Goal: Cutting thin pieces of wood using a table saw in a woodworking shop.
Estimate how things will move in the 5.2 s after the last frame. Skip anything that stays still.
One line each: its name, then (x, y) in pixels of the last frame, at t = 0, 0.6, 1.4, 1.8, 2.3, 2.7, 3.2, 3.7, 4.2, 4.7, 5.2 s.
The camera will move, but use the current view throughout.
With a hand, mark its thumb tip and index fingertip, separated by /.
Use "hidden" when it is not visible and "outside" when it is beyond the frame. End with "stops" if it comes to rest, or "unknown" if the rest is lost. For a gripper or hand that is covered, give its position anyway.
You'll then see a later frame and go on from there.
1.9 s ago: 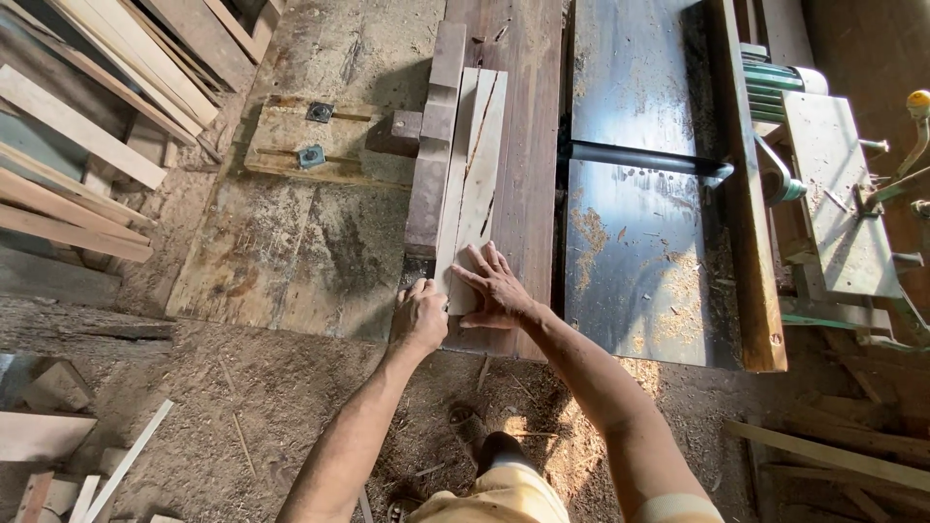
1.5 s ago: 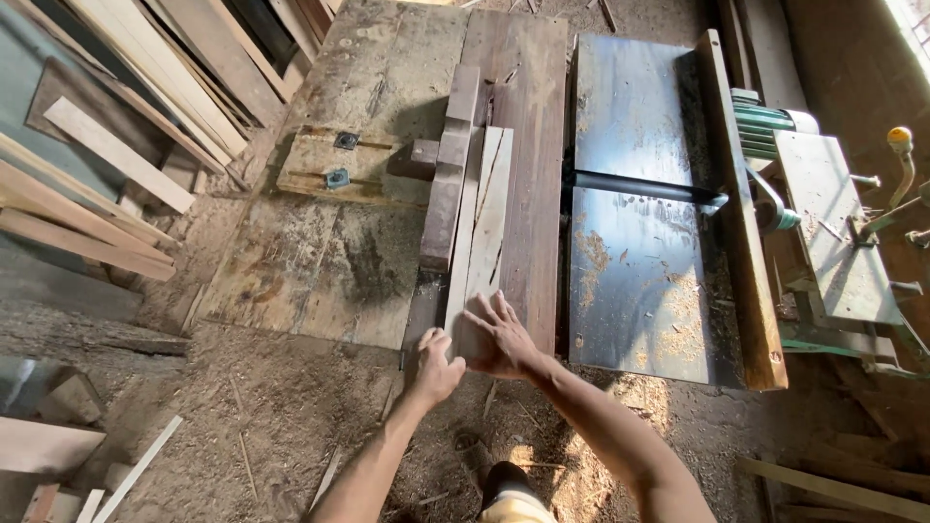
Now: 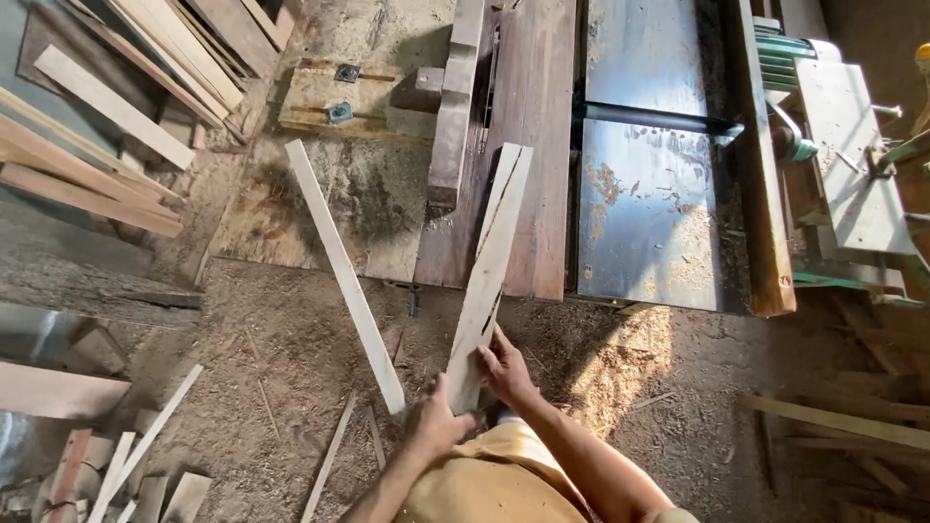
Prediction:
pale wooden board with dark cracks: (488, 273) (475, 261) (484, 201) (488, 163) (491, 140) (487, 239) (477, 324) (569, 234) (485, 275) (476, 260) (482, 221)
thin pale wood strip: (344, 276) (344, 276) (344, 276) (344, 276) (344, 276) (344, 276) (344, 252) (371, 181) stops
left hand: (474, 406)/(433, 369) (478, 404)/(449, 379) (493, 302)/(471, 300) (471, 262)/(454, 247) (495, 245)/(472, 232) (487, 371)/(473, 346) (374, 365)/(355, 363) (410, 286)/(386, 276) (464, 409)/(472, 398) (460, 379)/(451, 398) (463, 326)/(455, 352)
right hand: (481, 349)/(488, 317) (479, 291)/(493, 254) (488, 226)/(488, 222) (482, 256)/(500, 221) (485, 228)/(499, 200) (501, 309)/(490, 271) (493, 335)/(470, 301) (547, 266)/(559, 243) (487, 288)/(510, 253) (482, 279)/(498, 239) (485, 249)/(495, 217)

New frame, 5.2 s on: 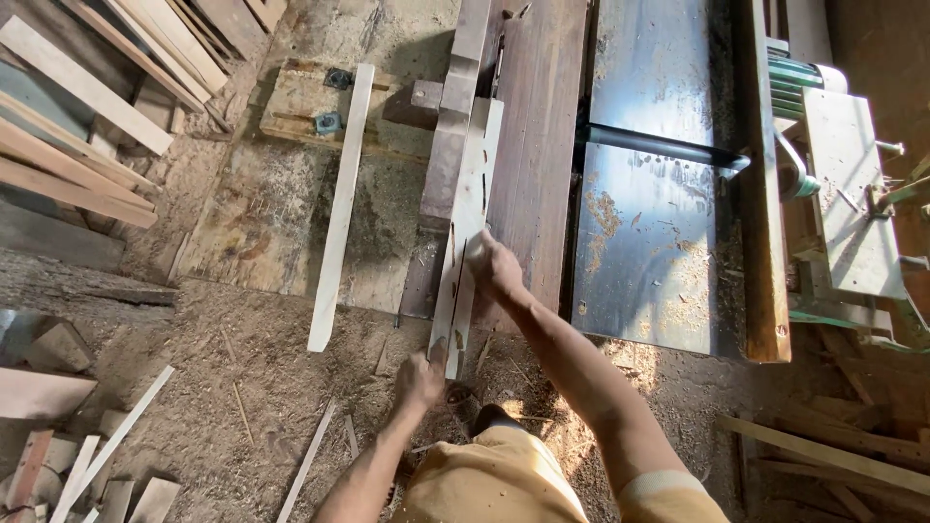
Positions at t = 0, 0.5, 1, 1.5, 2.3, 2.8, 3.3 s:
pale wooden board with dark cracks: (468, 235) (473, 218) (478, 173) (481, 138) (456, 265) (481, 343) (386, 200)
thin wood strip with dark streak: hidden hidden hidden hidden (444, 265) (458, 331) (364, 184)
left hand: (442, 346)/(432, 371) (449, 322)/(446, 329) (452, 291)/(445, 288) (452, 268)/(445, 270) (426, 370)/(402, 365) (409, 487)/(411, 485) (359, 296)/(363, 309)
right hand: (469, 266)/(482, 232) (452, 375)/(459, 300) (452, 319)/(456, 266) (455, 272)/(449, 237) (452, 391)/(454, 364) (453, 414)/(446, 406) (384, 294)/(376, 299)

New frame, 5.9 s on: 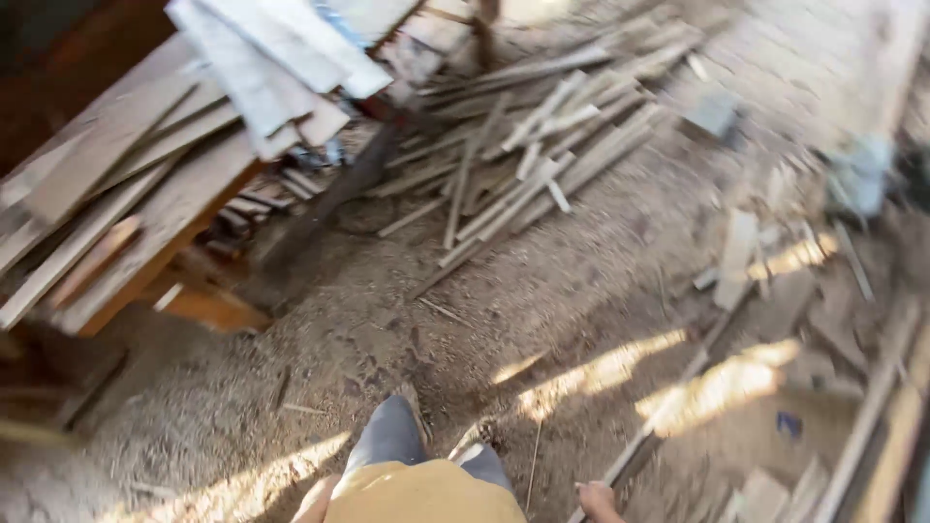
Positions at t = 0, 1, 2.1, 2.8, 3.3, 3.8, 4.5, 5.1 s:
pinkish wooden board with a knot: (317, 35) (317, 35) (340, 187) outside outside outside outside outside
left hand: outside/(344, 519) (380, 474)/(364, 470) (413, 488)/(403, 503) outside unknown
right hand: (570, 482)/(584, 498) (484, 396)/(490, 388) (383, 228)/(371, 250) (286, 504)/(306, 498) outside outside outside outside

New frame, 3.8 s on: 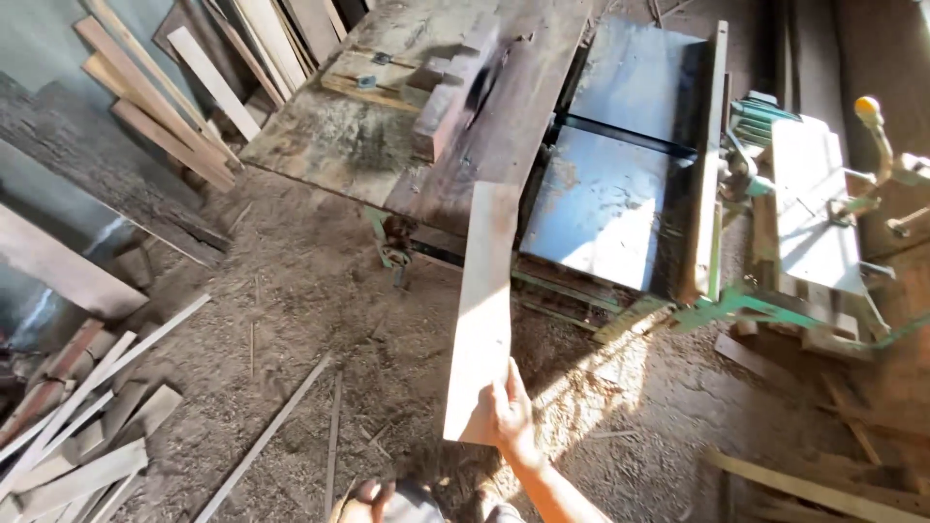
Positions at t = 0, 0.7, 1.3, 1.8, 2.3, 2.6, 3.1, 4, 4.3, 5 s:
pinkish wooden board with a knot: (482, 312) (416, 208) (428, 195) (429, 182) (436, 137) (450, 109) (429, 190) (424, 184) (429, 223) (437, 197)
left hand: (389, 483)/(388, 468) (398, 303)/(392, 314) (403, 293)/(397, 307) (401, 273)/(397, 287) (409, 276)/(402, 287) (403, 298)/(395, 307) (403, 280)/(388, 296) (388, 309)/(385, 315) (395, 304)/(389, 320) (407, 269)/(398, 286)
right hand: (496, 385)/(501, 363) (430, 289)/(452, 260) (412, 315)/(421, 258) (419, 306)/(421, 248) (431, 250)/(438, 205) (447, 218)/(454, 179) (422, 312)/(419, 260) (438, 216)/(435, 222) (427, 282)/(451, 239) (423, 313)/(434, 248)

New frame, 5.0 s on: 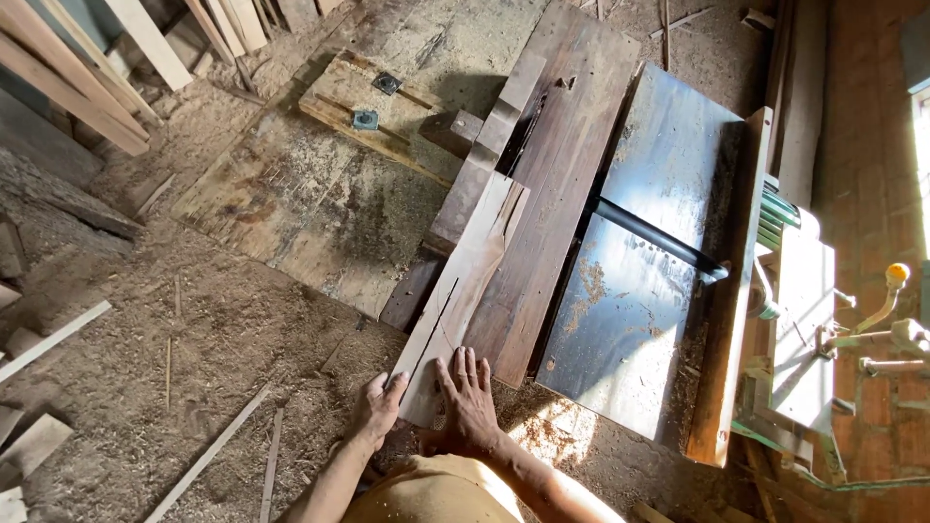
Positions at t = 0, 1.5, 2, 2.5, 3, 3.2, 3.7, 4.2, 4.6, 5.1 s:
pinkish wooden board with a knot: (461, 298) (501, 203) (465, 299) (471, 304) (455, 312) (459, 313) (443, 303) (466, 250) (483, 208) (474, 224)
thin pale wood strip with split end: hidden hidden (461, 288) (354, 355) (331, 210) stops
left hand: (404, 373)/(384, 370) (439, 290)/(439, 294) (408, 394)/(385, 408) (341, 416)/(332, 426) (344, 376)/(335, 392) (419, 432)/(387, 407) (415, 413)/(391, 403) (437, 349)/(418, 344) (454, 295)/(437, 296) (441, 332)/(427, 319)
right hand: (419, 445)/(443, 355) (464, 308)/(477, 258) (424, 433)/(439, 372) (439, 399)/(439, 394) (441, 403)/(438, 390) (452, 356)/(474, 322) (431, 351)/(450, 304) (440, 304)/(462, 265) (453, 290)/(457, 264) (440, 323)/(440, 298)

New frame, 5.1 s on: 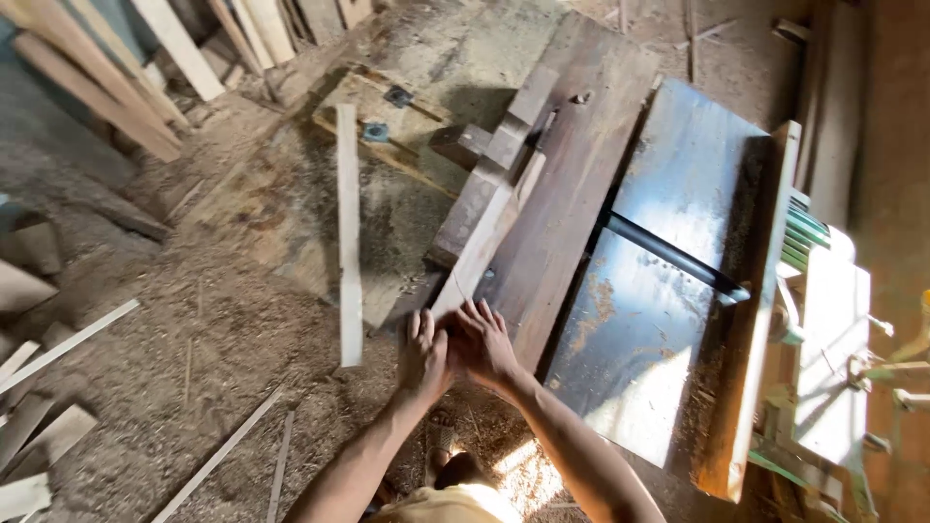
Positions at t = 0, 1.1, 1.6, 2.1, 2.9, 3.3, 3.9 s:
pinkish wooden board with a knot: (488, 240) (542, 384) (397, 427) (447, 353) (475, 282) (492, 263) (496, 245)
thin pale wood strip with split end: (349, 234) (400, 187) (405, 193) stops
left hand: (452, 348)/(438, 336) (358, 281)/(354, 289) (275, 426)/(340, 422) (394, 451)/(392, 457) (437, 376)/(420, 375) (439, 344)/(437, 341) (429, 345)/(429, 339)
right hand: (451, 340)/(452, 314) (491, 430)/(485, 423) (463, 382)/(446, 357) (441, 381)/(468, 337) (453, 334)/(472, 292) (429, 402)/(443, 340) (436, 364)/(449, 317)

